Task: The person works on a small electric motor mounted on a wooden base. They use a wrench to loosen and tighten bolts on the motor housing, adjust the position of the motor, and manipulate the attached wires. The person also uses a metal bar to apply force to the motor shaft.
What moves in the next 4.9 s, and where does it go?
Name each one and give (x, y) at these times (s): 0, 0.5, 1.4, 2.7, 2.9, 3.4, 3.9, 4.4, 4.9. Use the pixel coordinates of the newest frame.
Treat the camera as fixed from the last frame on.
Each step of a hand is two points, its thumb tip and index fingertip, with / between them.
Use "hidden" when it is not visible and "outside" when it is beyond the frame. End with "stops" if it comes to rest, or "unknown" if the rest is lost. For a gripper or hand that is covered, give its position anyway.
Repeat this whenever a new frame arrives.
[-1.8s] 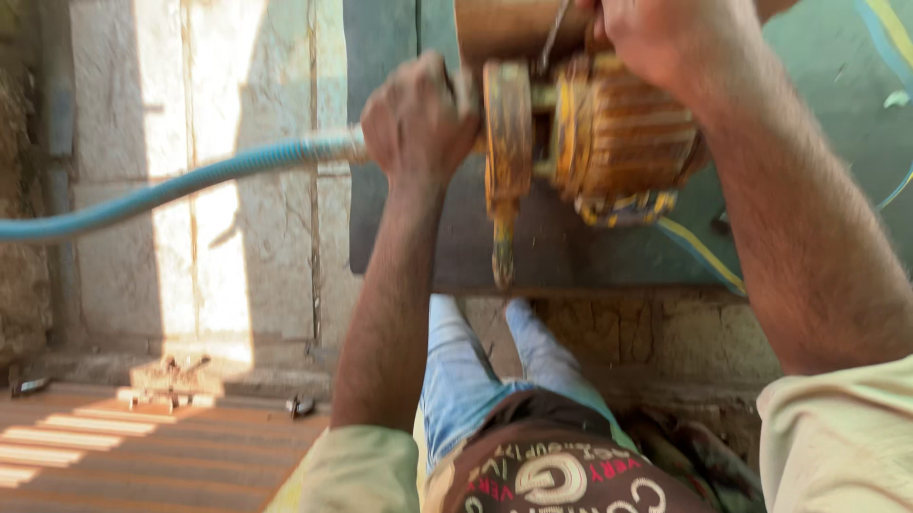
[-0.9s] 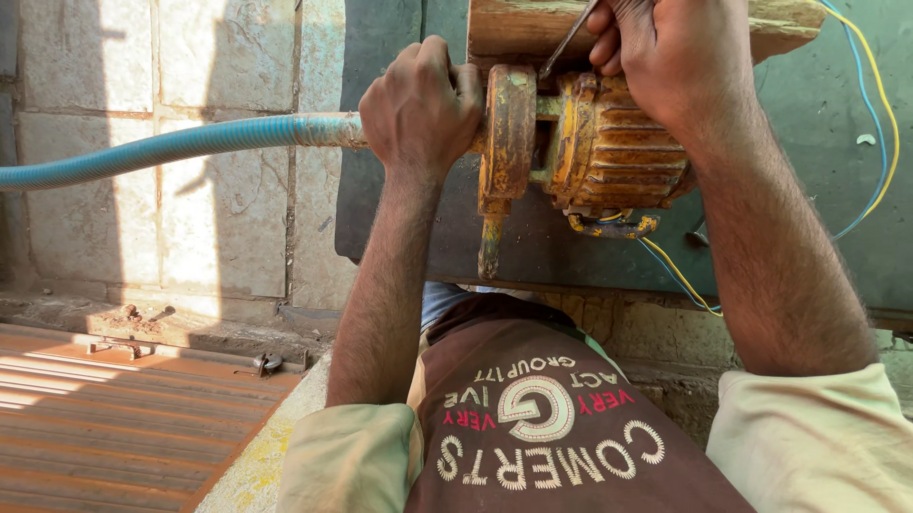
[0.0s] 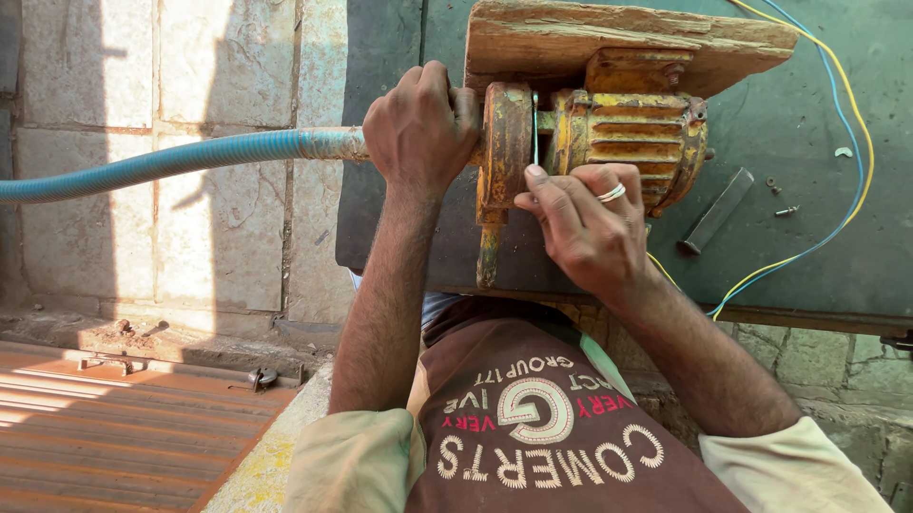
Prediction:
small metal wrench: (535, 137) (589, 65) (570, 68) (530, 132) (537, 135) (588, 78) (569, 75) stops
rusty yellow pump motor on wooden base: (592, 140) (592, 150) (584, 151) (592, 138) (595, 139) (580, 155) stops
left hand: (449, 88)/(440, 106) (447, 89)/(439, 109) (448, 88)/(440, 112) (448, 85)/(436, 105) (449, 83)/(437, 99) (392, 66)/(385, 79) (399, 72)/(386, 93) stops
right hand: (516, 199)/(530, 177) (622, 28)/(616, 34) (591, 35)/(588, 32) (522, 188)/(534, 153) (526, 200)/(541, 170) (629, 57)/(619, 48) (608, 43)/(596, 42) (612, 36)/(599, 41) (612, 34)/(599, 40)

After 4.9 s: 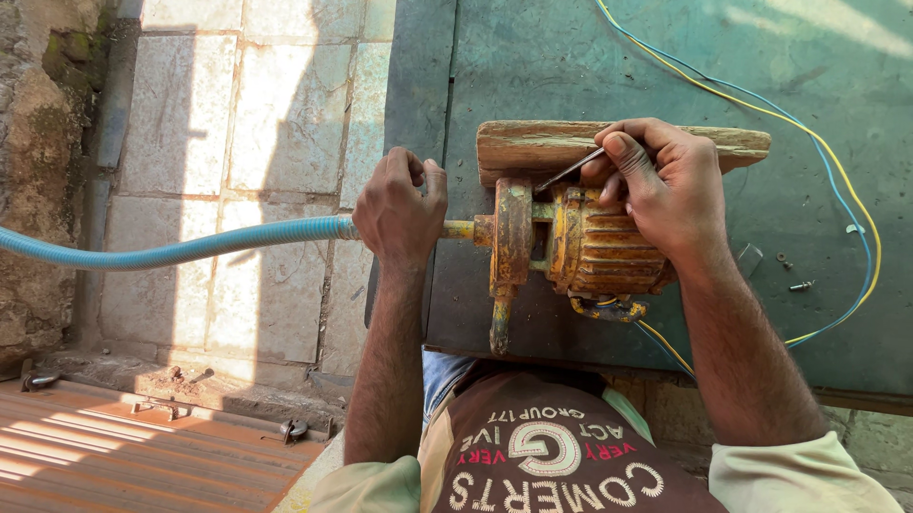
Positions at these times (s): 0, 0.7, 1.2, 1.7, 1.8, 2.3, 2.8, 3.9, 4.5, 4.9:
small metal wrench: (576, 167) (567, 178) (532, 236) (584, 199) (590, 169) (573, 167) (572, 169) (581, 172) (554, 212) (537, 231)
right hand: (609, 136)/(598, 139) (579, 159)/(591, 156) (522, 288)/(523, 260) (600, 209)/(603, 196) (619, 162)/(613, 154) (616, 133)/(601, 140) (602, 145)/(604, 148) (622, 141)/(618, 151) (556, 239)/(571, 247) (531, 311)/(548, 304)

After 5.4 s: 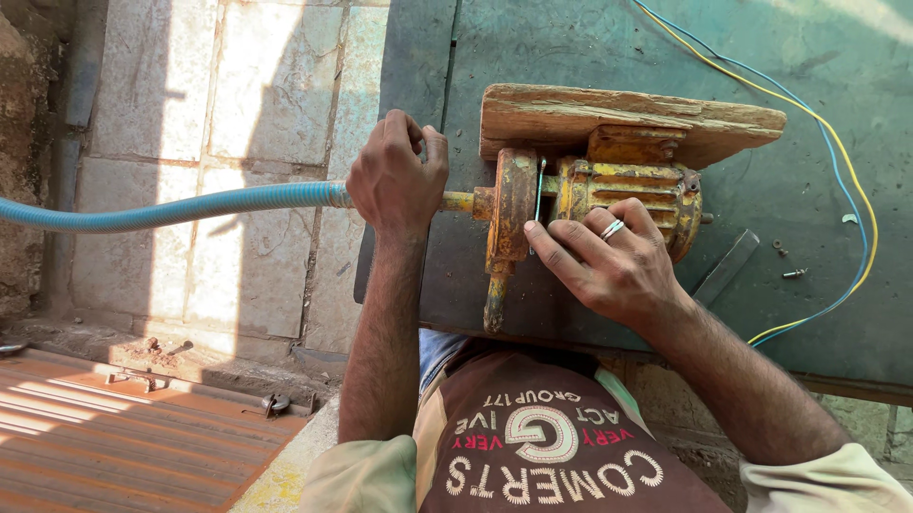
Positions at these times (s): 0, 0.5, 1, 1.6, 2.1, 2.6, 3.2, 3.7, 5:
small metal wrench: (539, 198) (540, 197) (562, 195) (591, 139) (591, 148) (591, 150) (590, 153) (594, 151) (486, 219)
right hand: (557, 249)/(531, 226) (554, 258)/(526, 246) (580, 236)/(579, 219) (630, 127)/(630, 119) (629, 133)/(633, 133) (639, 134)/(629, 128) (635, 147)/(633, 139) (640, 140)/(645, 136) (554, 176)/(530, 173)

